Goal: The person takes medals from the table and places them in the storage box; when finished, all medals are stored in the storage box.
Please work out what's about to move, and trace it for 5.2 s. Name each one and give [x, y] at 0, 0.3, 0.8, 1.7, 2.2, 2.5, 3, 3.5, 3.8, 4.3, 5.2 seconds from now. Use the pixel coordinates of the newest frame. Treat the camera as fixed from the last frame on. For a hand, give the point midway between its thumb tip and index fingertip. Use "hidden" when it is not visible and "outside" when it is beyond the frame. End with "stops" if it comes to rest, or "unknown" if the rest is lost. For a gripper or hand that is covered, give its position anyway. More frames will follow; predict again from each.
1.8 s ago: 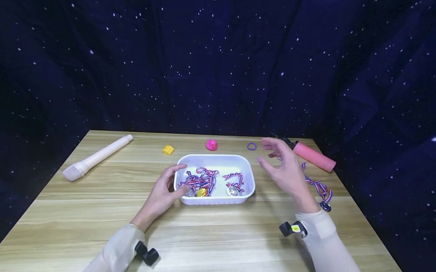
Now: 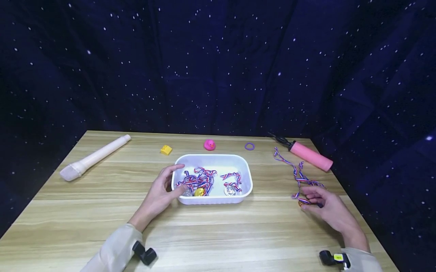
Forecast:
gold medal with striped ribbon: [304, 203] [305, 202] [299, 201] [290, 198] [290, 196] [289, 195] [289, 187] [295, 151] [299, 125] [290, 95] [251, 121]
right hand: [294, 197] [294, 198] [290, 196] [286, 194] [285, 190] [285, 189] [283, 180] [290, 144] [295, 119] [288, 89] [246, 117]

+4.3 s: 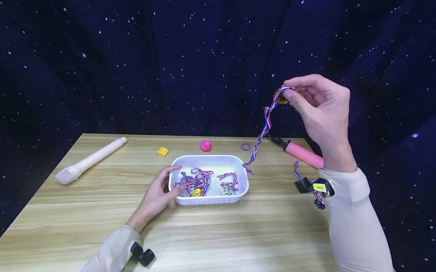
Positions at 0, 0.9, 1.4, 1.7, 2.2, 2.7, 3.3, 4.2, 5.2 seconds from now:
gold medal with striped ribbon: [282, 96] [246, 122] [238, 146] [235, 158] [233, 173] [232, 184] [231, 188] stops
right hand: [280, 90] [241, 117] [232, 140] [229, 154] [227, 168] [225, 178] [227, 169] [276, 155] [317, 181]

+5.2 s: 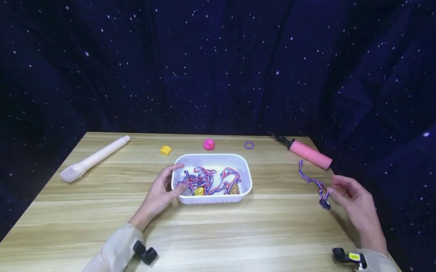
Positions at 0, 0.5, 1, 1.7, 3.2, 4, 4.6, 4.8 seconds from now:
silver medal with striped ribbon: [325, 205] [325, 203] [324, 203] [319, 199] [303, 169] [287, 134] [259, 125] [250, 128]
right hand: [322, 183] [316, 196] [312, 201] [309, 197] [296, 165] [281, 131] [254, 121] [247, 124]

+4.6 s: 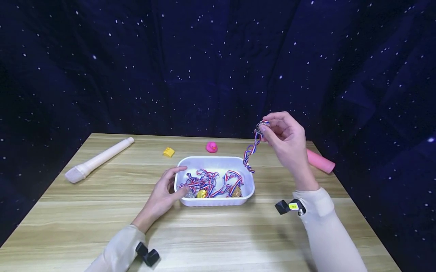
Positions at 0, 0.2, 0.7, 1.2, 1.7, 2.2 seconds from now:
silver medal with striped ribbon: [262, 128] [254, 131] [244, 147] [239, 170] [236, 178] [234, 189]
right hand: [257, 125] [250, 127] [239, 144] [235, 166] [233, 175] [230, 183]

